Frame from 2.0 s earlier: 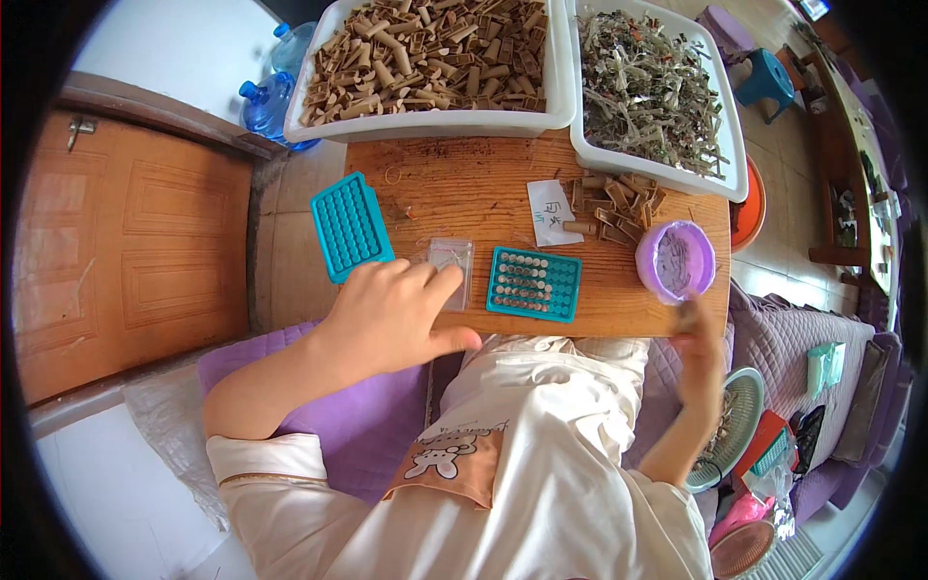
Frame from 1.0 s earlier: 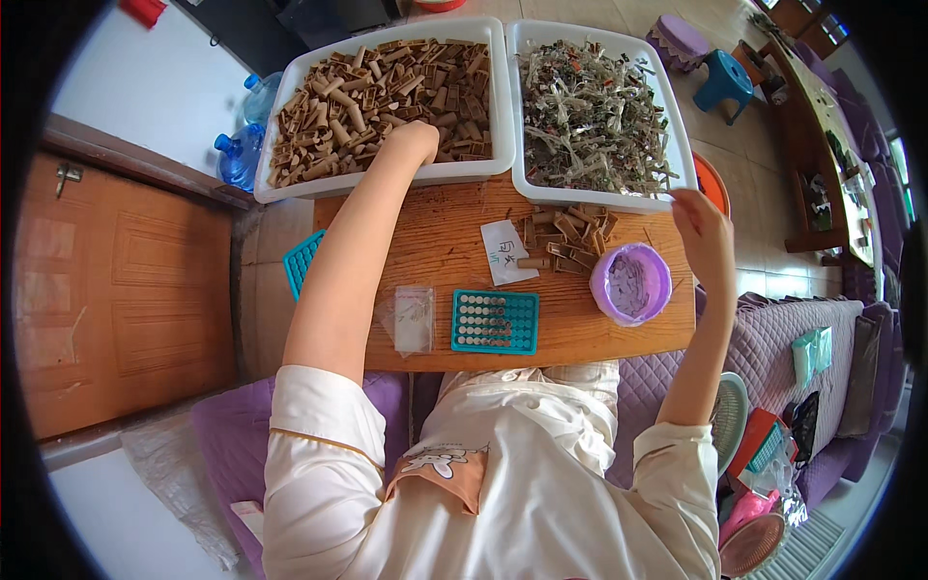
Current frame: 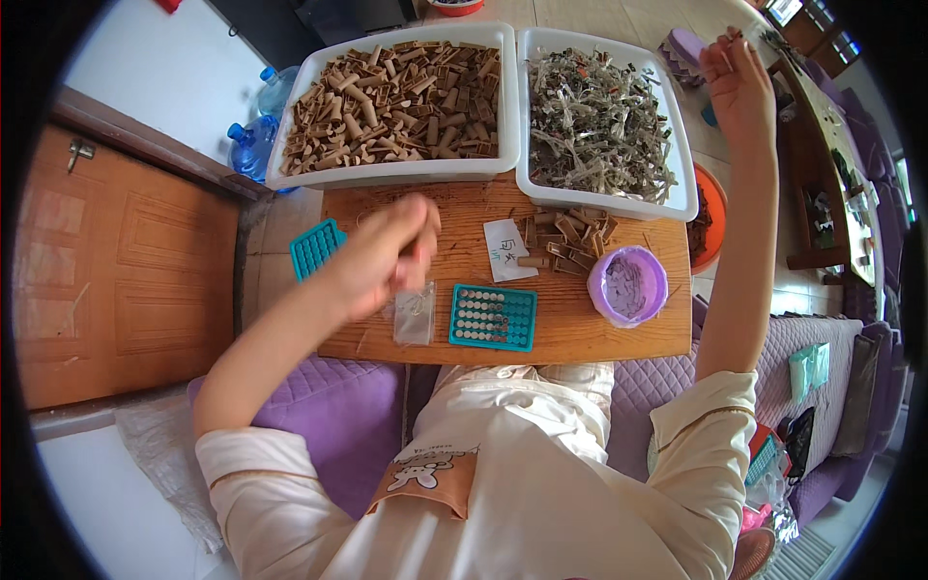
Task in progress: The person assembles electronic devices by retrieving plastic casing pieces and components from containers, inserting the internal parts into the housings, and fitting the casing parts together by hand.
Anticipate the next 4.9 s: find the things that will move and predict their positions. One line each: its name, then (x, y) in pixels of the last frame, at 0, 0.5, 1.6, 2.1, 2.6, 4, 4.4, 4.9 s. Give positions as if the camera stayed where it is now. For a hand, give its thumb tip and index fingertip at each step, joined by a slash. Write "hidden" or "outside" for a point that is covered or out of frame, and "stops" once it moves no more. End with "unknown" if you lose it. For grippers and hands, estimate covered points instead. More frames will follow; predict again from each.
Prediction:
brown plastic casing half: (432, 225) (430, 349) (393, 312) (395, 327) (390, 310) (430, 330) stops
LED module with wire string: (732, 36) (570, 239) (404, 321) (405, 328) (395, 306) (431, 323) (438, 330) (433, 333)
left hand: (416, 200)/(434, 229) (425, 364)/(452, 341) (384, 333)/(409, 277) (382, 336)/(409, 290) (367, 303)/(391, 265) (426, 331)/(440, 296) (435, 338)/(446, 304) (430, 344)/(445, 319)
right hand: (739, 49)/(725, 39) (596, 242)/(573, 225) (421, 357)/(408, 332) (431, 349)/(429, 324) (420, 335)/(426, 298) (513, 323)/(511, 304) (501, 327)/(515, 303) (473, 342)/(475, 327)

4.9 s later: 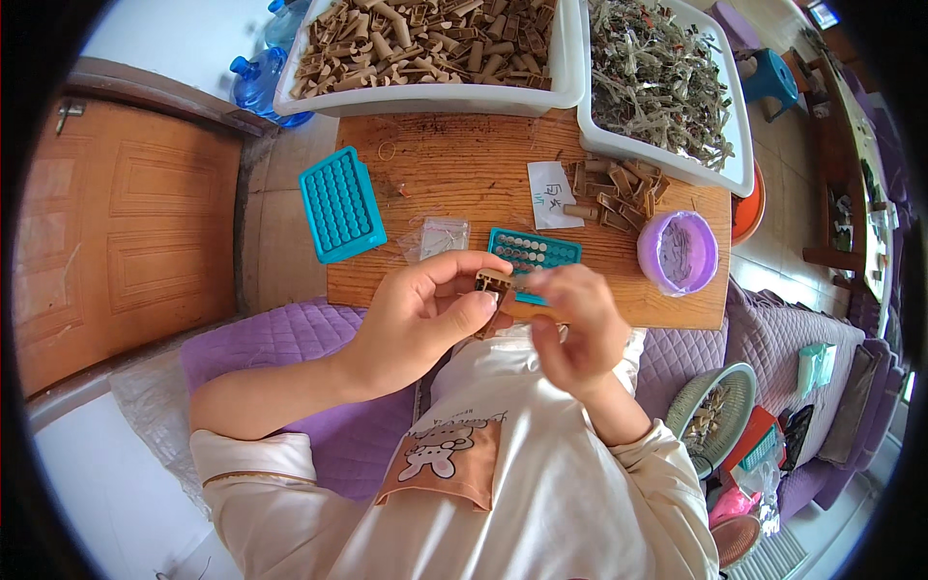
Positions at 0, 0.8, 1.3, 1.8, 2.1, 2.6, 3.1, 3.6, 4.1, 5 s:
brown plastic casing half: (492, 293) (498, 302) (512, 320) (493, 304) (488, 294) (494, 294) (508, 308) (510, 335) (511, 333) (501, 301)
LED module with wire string: (490, 291) (496, 307) (509, 324) (492, 306) (488, 295) (493, 296) (507, 309) (510, 336) (510, 334) (496, 305)
silver button battery: hidden (564, 277) (528, 309) hidden hidden hidden hidden hidden hidden hidden
left hand: (487, 306)/(504, 275) (495, 318)/(508, 286) (510, 345)/(518, 299) (488, 321)/(508, 297) (481, 306)/(505, 285) (488, 306)/(508, 280) (509, 326)/(521, 286) (502, 347)/(518, 319) (514, 349)/(526, 330) (508, 327)/(516, 284)
right hand: (533, 303)/(545, 288) (562, 292)/(572, 284) (524, 328)/(544, 328) (517, 328)/(522, 318) (567, 292)/(570, 268) (554, 294)/(553, 274) (514, 318)/(544, 313) (525, 345)/(530, 323) (601, 203)/(616, 193) (609, 211)/(623, 192)

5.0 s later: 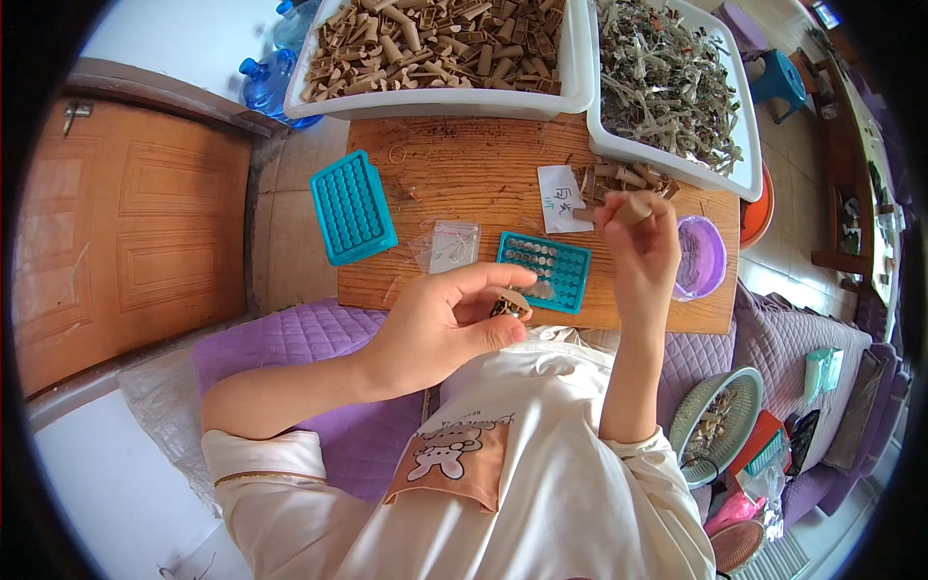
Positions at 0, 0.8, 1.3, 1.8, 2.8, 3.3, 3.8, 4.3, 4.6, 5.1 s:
brown plastic casing half: (510, 304) (495, 276) (493, 289) (496, 293) (471, 279) (475, 286) (490, 258) (473, 259) (493, 284) (503, 299)
LED module with wire string: (506, 309) (493, 281) (501, 295) hidden hidden hidden hidden hidden hidden hidden
brown plastic casing cover: (632, 212) (581, 270) (517, 294) (518, 295) (485, 281) (483, 282) (485, 264) (468, 263) (488, 286) (498, 302)
left hand: (518, 330)/(526, 289) (485, 288)/(500, 234) (492, 316)/(502, 250) (499, 325)/(506, 260) (434, 259)/(499, 239) (419, 265)/(495, 245) (472, 260)/(497, 226) (443, 241)/(486, 230) (469, 260)/(506, 261) (487, 277)/(517, 277)
right hand: (617, 216)/(631, 198) (582, 296)/(604, 265) (502, 317)/(528, 275) (497, 314)/(523, 282) (445, 330)/(468, 295) (458, 324)/(487, 311) (533, 252)/(511, 321) (555, 273)/(534, 280) (700, 245)/(696, 238) (683, 248)/(680, 242)

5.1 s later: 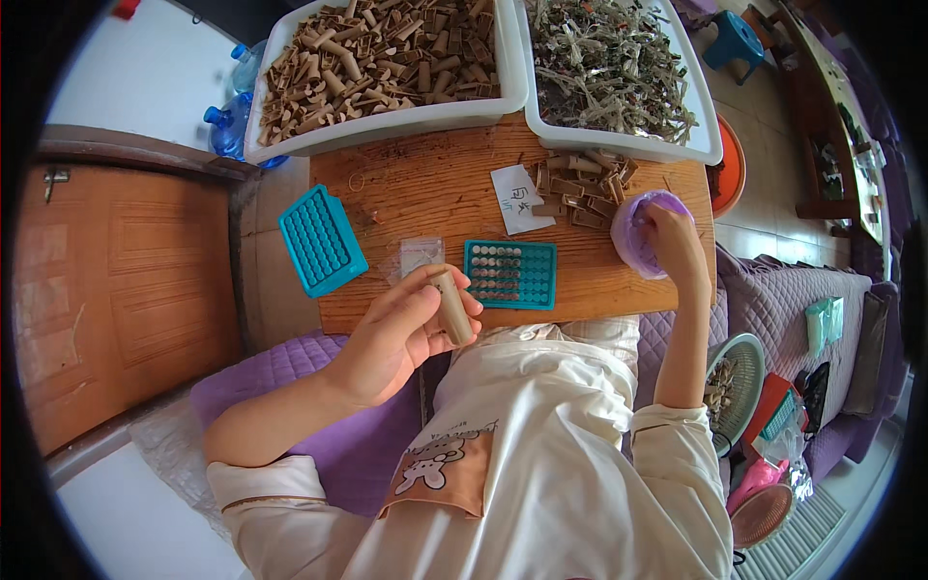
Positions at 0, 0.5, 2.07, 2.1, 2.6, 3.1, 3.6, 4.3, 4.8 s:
brown plastic casing half: (452, 307) (456, 311) (461, 328) (460, 330) (460, 330) (454, 321) (459, 317) (510, 346) hidden
brown plastic casing cover: (448, 310) (452, 312) (456, 329) (455, 330) (455, 331) (451, 323) (457, 318) (511, 349) hidden
small clear plastic tab: hidden (653, 205) (479, 295) (479, 297) (478, 303) hidden hidden hidden hidden
left hand: (432, 288)/(465, 284) (433, 285)/(468, 278) (449, 303)/(478, 290) (449, 304)/(479, 291) (450, 303)/(479, 295) (449, 298)/(471, 290) (452, 289)/(480, 288) (510, 309)/(525, 294) (467, 67)/(466, 61)
right hand: (651, 225)/(648, 220) (655, 216)/(653, 204) (506, 312)/(507, 307) (506, 312)/(507, 307) (496, 324)/(494, 315) (486, 313)/(487, 307) (489, 304)/(486, 296) (543, 345)/(527, 304) (754, 364)/(755, 364)

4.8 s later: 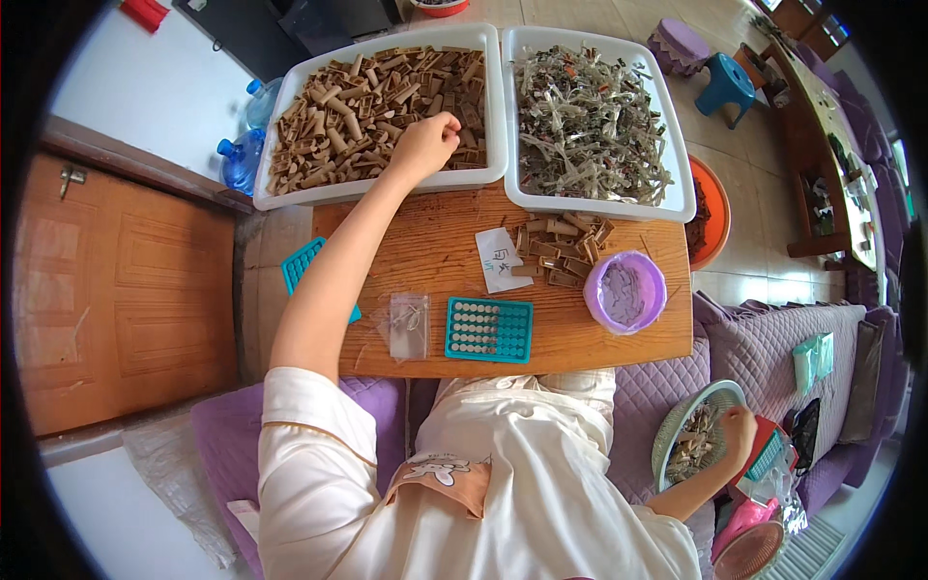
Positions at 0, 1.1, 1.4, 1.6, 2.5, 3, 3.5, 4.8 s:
brown plastic casing half: hidden hidden (484, 153) (469, 112) (455, 327) (422, 354) (407, 345) (421, 334)
LED module with wire string: hidden hidden hidden (607, 162) (536, 245) (468, 356) (461, 343) (431, 341)
left hand: (460, 134)/(460, 127) (477, 171)/(481, 155) (483, 161)/(482, 149) (476, 126)/(469, 113) (456, 335)/(466, 295) (465, 378)/(460, 348) (451, 353)/(442, 339) (417, 348)/(440, 303)
right hand: (732, 410)/(734, 410) (618, 154)/(620, 150) (615, 164)/(620, 160) (607, 162)/(614, 157) (545, 247)/(552, 224) (484, 362)/(486, 354) (473, 349)/(481, 344) (448, 373)/(442, 351)

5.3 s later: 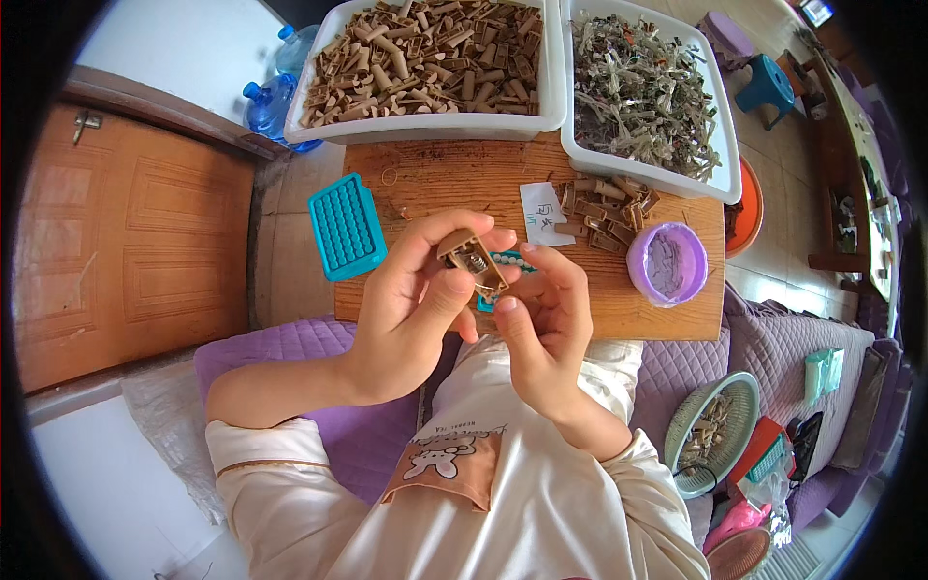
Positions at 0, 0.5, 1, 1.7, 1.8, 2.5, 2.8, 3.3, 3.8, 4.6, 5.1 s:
brown plastic casing half: (474, 262) (473, 259) (471, 270) (453, 246) (453, 243) (451, 238) (454, 239) (468, 244) (488, 270) (475, 320) (458, 323)
LED module with wire string: (476, 262) (474, 259) (474, 269) (454, 240) (452, 237) (452, 228) (453, 231) (468, 239) (486, 280) (480, 311) (461, 314)
left hand: (467, 269)/(483, 216) (469, 275)/(478, 210) (462, 291)/(474, 216) (440, 249)/(452, 196) (443, 242)/(449, 192) (439, 238)/(449, 185) (431, 233)/(455, 182) (460, 252)/(469, 198) (488, 293)/(493, 246) (484, 318)/(499, 292) (463, 312)/(483, 298)
right hand: (503, 299)/(524, 248) (513, 288)/(530, 256) (498, 298)/(511, 297) (491, 281)/(492, 284) (488, 281)/(489, 284) (484, 272)/(492, 277) (477, 288)/(472, 276) (503, 291)/(519, 214) (475, 278)/(490, 226) (553, 281)/(547, 262) (546, 270)/(540, 255)

